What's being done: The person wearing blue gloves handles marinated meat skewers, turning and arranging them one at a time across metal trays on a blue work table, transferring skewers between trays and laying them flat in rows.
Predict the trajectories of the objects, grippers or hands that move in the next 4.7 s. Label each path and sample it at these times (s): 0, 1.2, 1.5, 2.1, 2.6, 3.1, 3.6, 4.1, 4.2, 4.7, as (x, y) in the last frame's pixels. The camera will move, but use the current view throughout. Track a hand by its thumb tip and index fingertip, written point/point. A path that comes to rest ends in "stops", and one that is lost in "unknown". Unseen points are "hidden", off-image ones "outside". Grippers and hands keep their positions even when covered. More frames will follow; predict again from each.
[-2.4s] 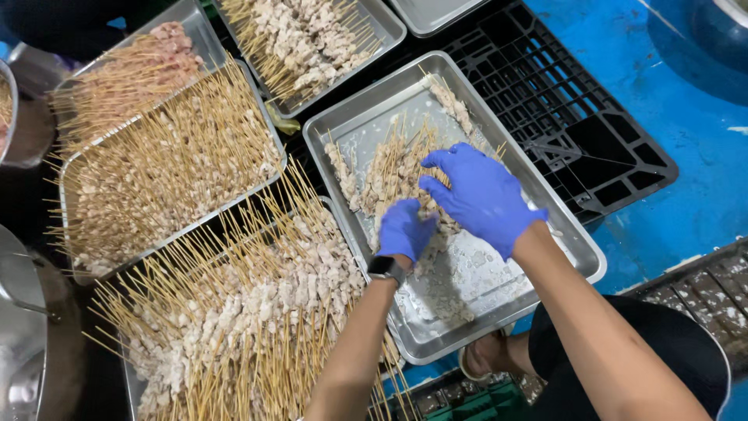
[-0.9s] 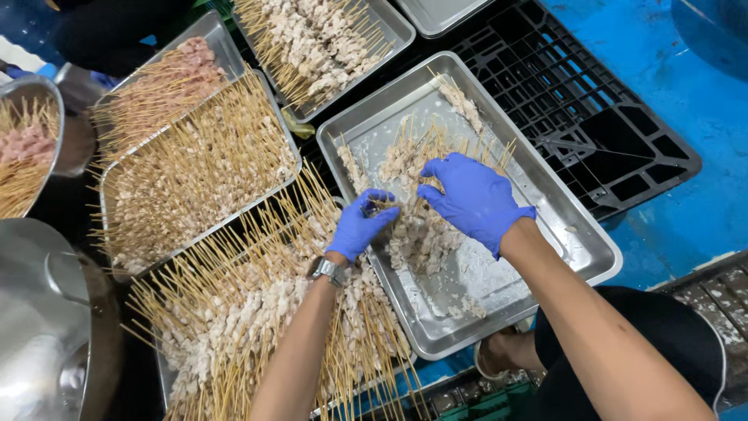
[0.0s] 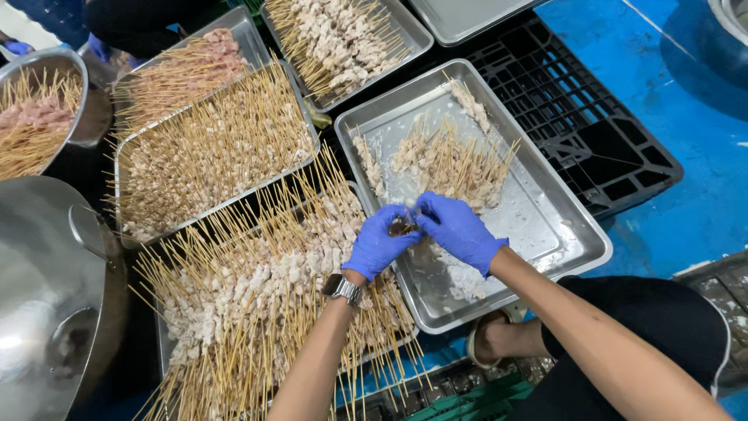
left hand: (420, 235)/(410, 218) (423, 219)/(414, 214) (421, 217)/(414, 213) (421, 219)/(414, 209) (420, 218)/(415, 211) (414, 216)/(410, 204) (402, 210)/(400, 195) (405, 216)/(407, 199) (403, 214)/(404, 203) (408, 225)/(408, 205)
right hand: (419, 220)/(422, 212) (420, 205)/(419, 202) (418, 207)/(420, 207) (425, 213)/(423, 209) (447, 179)/(447, 183) (416, 222)/(424, 216) (419, 193)/(421, 191) (417, 201)/(423, 203) (431, 194)/(437, 197) (419, 220)/(418, 213)

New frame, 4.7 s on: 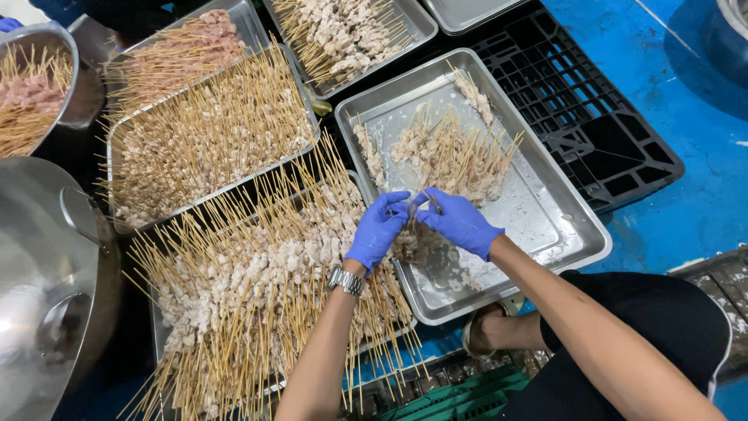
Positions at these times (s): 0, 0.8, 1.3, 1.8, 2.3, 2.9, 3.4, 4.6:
left hand: (408, 217)/(408, 197) (412, 225)/(409, 212) (407, 219)/(406, 206) (406, 219)/(405, 204) (405, 211)/(404, 202) (404, 217)/(402, 208) (407, 220)/(403, 211) (395, 223)/(394, 210)
right hand: (420, 212)/(419, 204) (423, 208)/(424, 209) (424, 203)/(422, 195) (410, 218)/(418, 211) (415, 216)/(422, 215) (426, 194)/(427, 187) (406, 221)/(414, 213) (423, 202)/(428, 198)

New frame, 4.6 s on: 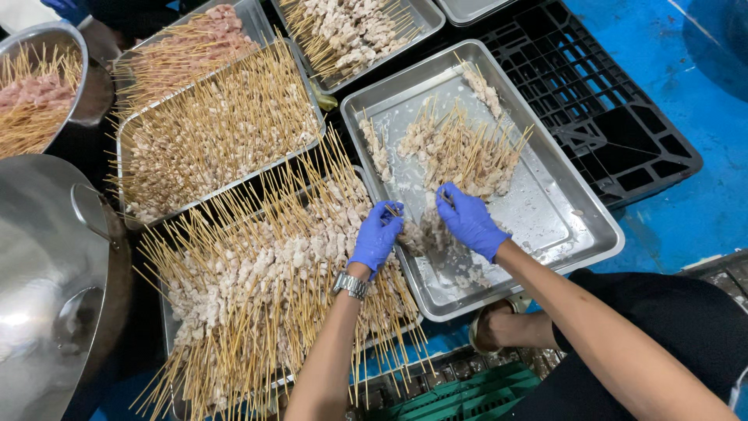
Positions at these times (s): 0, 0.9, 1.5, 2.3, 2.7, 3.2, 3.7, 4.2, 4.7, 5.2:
bunch of pale meat skewers: (428, 235) (435, 245) (444, 242) (437, 235) (431, 242) (430, 248) (460, 243) (490, 230) (506, 211) (495, 186)
left hand: (401, 219)/(401, 206) (415, 230)/(418, 220) (431, 220)/(425, 206) (409, 204)/(408, 204) (413, 225)/(413, 211) (417, 237)/(413, 224) (447, 222)/(445, 214) (477, 219)/(462, 206) (491, 202)/(476, 198) (433, 207)/(431, 188)
right hand: (430, 197)/(434, 194) (427, 203)/(433, 198) (427, 193)/(430, 190) (434, 191)/(436, 190) (420, 212)/(424, 204) (416, 240)/(426, 220) (452, 221)/(449, 209) (470, 213)/(468, 202) (486, 195)/(481, 184) (478, 169)/(477, 159)

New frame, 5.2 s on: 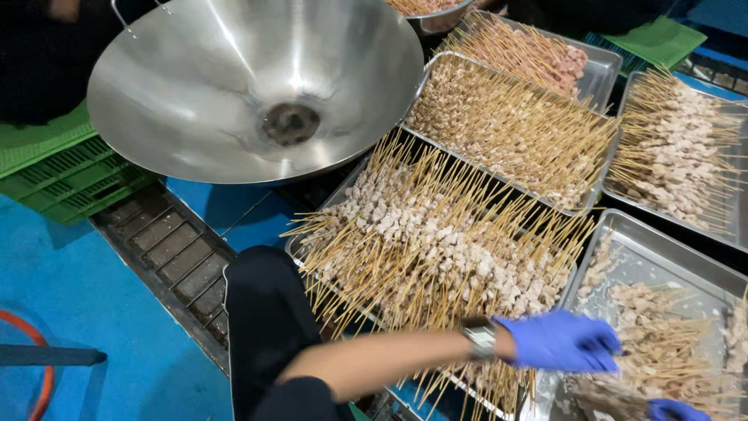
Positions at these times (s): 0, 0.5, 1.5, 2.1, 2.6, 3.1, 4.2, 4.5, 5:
bunch of pale meat skewers: (614, 400) (666, 337) (399, 232) (401, 232) (401, 232) hidden hidden hidden hidden
small bunch of pale meat skewers: hidden (578, 380) (578, 380) (578, 380) (578, 380) (578, 380) (576, 411) (583, 418) outside
left hand: (606, 368)/(609, 349) (408, 213)/(397, 216) (405, 204)/(390, 211) (390, 206)/(379, 207) (406, 207)/(402, 191) (375, 201)/(367, 197) (378, 208)/(367, 188) (382, 209)/(369, 189) (366, 205)/(355, 186)
right hand: (632, 376)/(638, 368) (706, 326)/(713, 324) (368, 255)/(372, 244) (421, 264)/(424, 254) (505, 301)/(504, 289) (678, 391)/(683, 388) (570, 373)/(573, 371) (555, 371)/(556, 369) (538, 378)/(537, 373)

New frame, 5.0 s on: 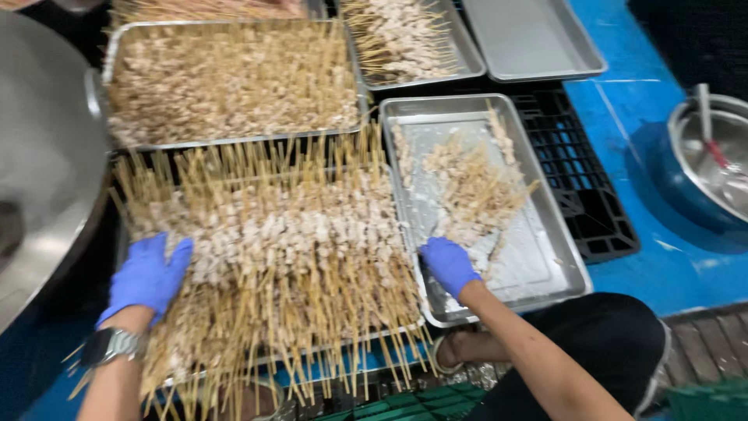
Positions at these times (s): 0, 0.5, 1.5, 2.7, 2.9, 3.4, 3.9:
small bunch of pale meat skewers: (458, 275) (473, 277) (466, 279) (473, 277) (478, 274) (426, 208) (251, 212)
left hand: (187, 245)/(159, 233) (186, 241)/(157, 230) (192, 236)/(164, 222) (198, 235)/(171, 223) (205, 231)/(178, 220) (266, 224)/(260, 216) (254, 221)/(253, 230)
right hand: (426, 256)/(424, 253) (505, 232)/(505, 229) (453, 304)/(447, 295) (492, 262)/(497, 257) (503, 260)/(507, 261) (456, 205)/(461, 202) (260, 210)/(269, 206)

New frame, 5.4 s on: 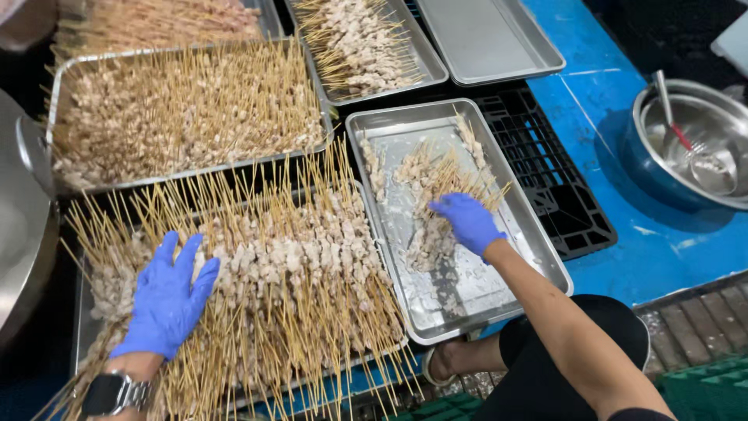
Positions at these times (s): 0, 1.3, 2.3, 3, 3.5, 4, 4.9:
handful of pale meat skewers: (430, 242) (440, 234) (424, 243) (422, 247) (425, 258) (431, 253) (430, 254)
left hand: (215, 269)/(194, 237) (424, 253)/(415, 251) (422, 248)/(407, 224) (419, 260)/(398, 240) (422, 246)/(404, 232) (430, 230)/(423, 222) (425, 231)/(417, 213)
right hand: (454, 221)/(435, 209) (448, 210)/(451, 203) (471, 197)/(479, 194) (465, 210)/(461, 217) (454, 221)/(452, 228) (434, 211)/(439, 199) (429, 206)/(432, 198)

